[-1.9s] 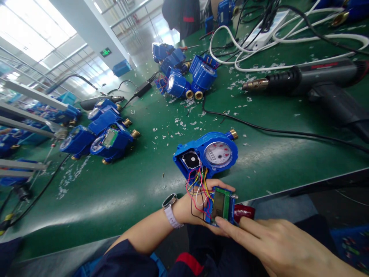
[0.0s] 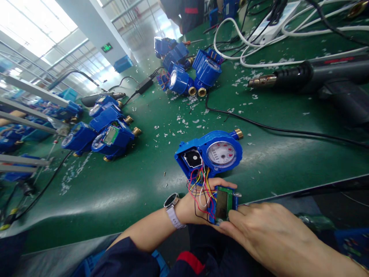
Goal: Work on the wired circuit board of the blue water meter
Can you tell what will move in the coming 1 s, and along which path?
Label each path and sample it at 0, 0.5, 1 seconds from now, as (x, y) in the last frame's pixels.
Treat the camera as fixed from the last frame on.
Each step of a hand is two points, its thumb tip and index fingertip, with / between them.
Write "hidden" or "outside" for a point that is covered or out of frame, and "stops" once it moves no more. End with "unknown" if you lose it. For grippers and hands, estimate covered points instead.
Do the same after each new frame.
right hand: (224, 222)/(235, 229) (230, 220)/(219, 211) (229, 223)/(221, 228)

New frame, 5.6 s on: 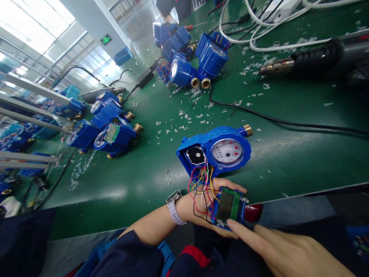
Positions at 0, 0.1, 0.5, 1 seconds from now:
right hand: (276, 250)/(228, 225) (274, 248)/(222, 223) (272, 250)/(224, 225) (273, 246)/(220, 222)

